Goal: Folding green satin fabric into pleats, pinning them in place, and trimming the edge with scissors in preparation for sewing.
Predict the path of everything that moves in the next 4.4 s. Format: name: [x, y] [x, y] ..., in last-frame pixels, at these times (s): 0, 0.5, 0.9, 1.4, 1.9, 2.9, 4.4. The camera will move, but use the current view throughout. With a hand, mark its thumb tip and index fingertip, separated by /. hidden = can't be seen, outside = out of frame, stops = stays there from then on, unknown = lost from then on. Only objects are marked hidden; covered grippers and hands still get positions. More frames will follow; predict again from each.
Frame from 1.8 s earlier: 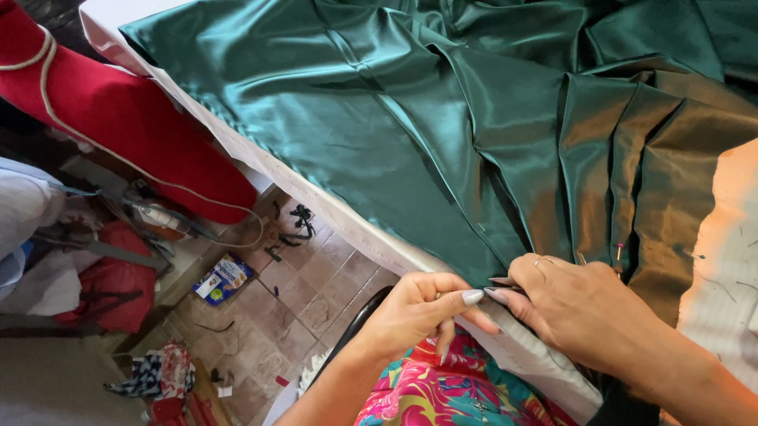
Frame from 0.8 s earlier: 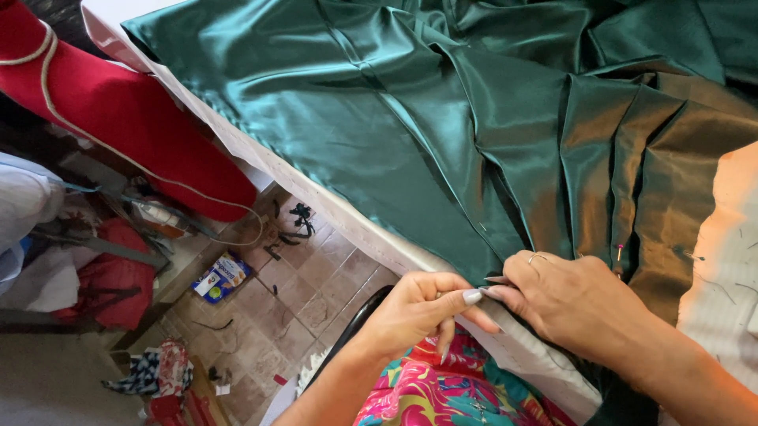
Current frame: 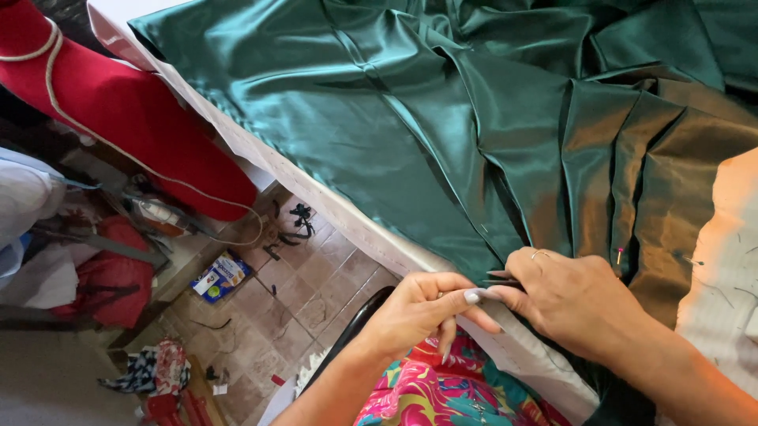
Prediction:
small blue-handled scissors: [507, 279] [534, 249] [507, 282] [564, 241] [536, 289] [555, 271] outside
left hand: [476, 293]/[481, 307] [474, 294]/[482, 308] [477, 292]/[480, 310] [471, 295]/[479, 308] [481, 289]/[485, 304] [480, 290]/[482, 305] [536, 373]/[554, 295]
right hand: [493, 295]/[530, 288] [519, 257]/[558, 262] [494, 294]/[533, 294] [535, 257]/[572, 256] [523, 304]/[543, 290] [545, 281]/[572, 280] outside

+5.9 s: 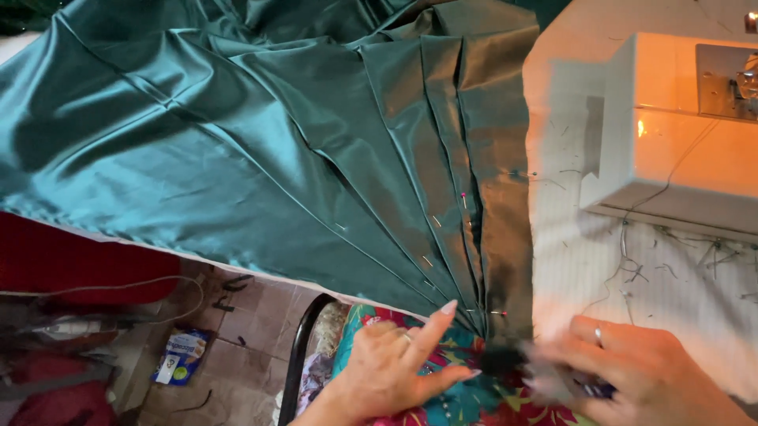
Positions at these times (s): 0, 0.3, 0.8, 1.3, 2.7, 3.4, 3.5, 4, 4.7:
small blue-handled scissors: [586, 385] [570, 381] [561, 386] [559, 386] [579, 369] [590, 359] [593, 359] [589, 357] [603, 360]
left hand: [473, 377]/[449, 312] [469, 389]/[449, 341] [475, 406]/[432, 380] [483, 353]/[494, 340] [505, 350]/[501, 355] [515, 353]/[510, 359] stops
right hand: [557, 400]/[544, 366] [543, 378]/[539, 347] [525, 383]/[523, 349] [526, 388]/[523, 348] [549, 364]/[542, 339] [550, 364]/[547, 347] [550, 365]/[547, 348] [558, 357]/[557, 350] [571, 353]/[548, 334]

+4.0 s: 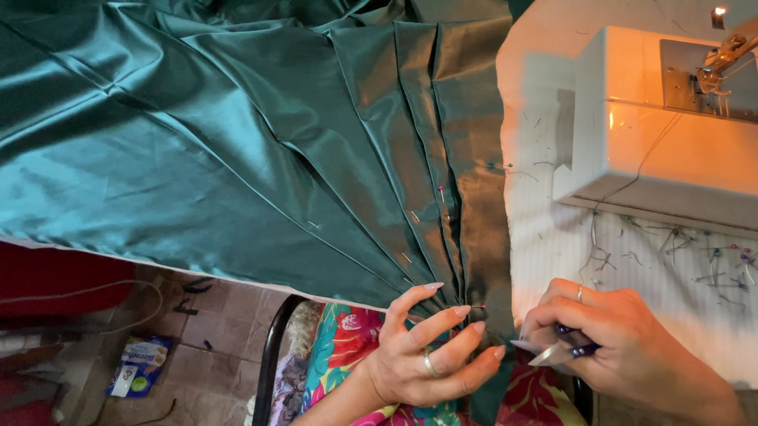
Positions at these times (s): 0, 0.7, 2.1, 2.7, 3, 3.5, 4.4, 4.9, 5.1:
small blue-handled scissors: [567, 346] [581, 348] [580, 342] [576, 335] [574, 343] [542, 346] stops
left hand: [499, 349]/[493, 355] [503, 351]/[492, 356] [497, 350]/[490, 355] [456, 379]/[451, 349] [488, 356]/[474, 377] [484, 347]/[471, 373] stops
right hand: [537, 347]/[537, 340] [550, 343]/[529, 325] [541, 343]/[539, 295] [560, 344]/[542, 309] [560, 348]/[538, 335] [516, 352]/[541, 366] stops

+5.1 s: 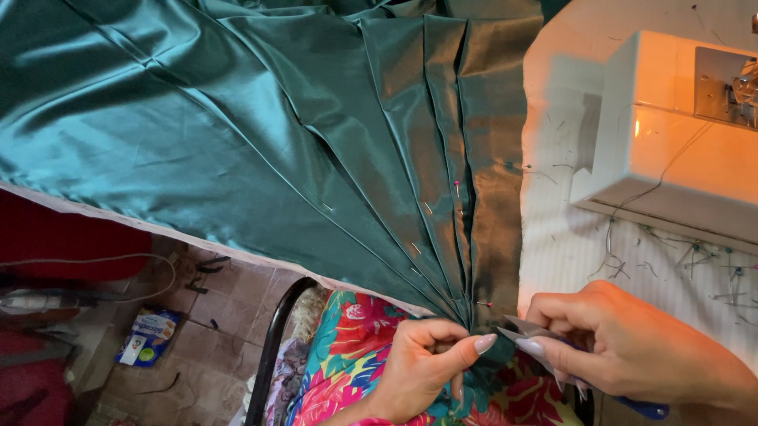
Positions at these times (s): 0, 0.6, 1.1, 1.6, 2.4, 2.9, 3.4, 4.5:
small blue-handled scissors: [550, 340] [570, 308] [536, 353] [536, 383] [543, 383] [554, 410] [547, 385] [543, 396]
right hand: [525, 343]/[549, 359] [555, 305]/[548, 317] [520, 353]/[508, 312] [515, 372]/[507, 324] [515, 356]/[510, 322] [526, 384]/[509, 359] [517, 352]/[506, 316] [511, 360]/[509, 338]

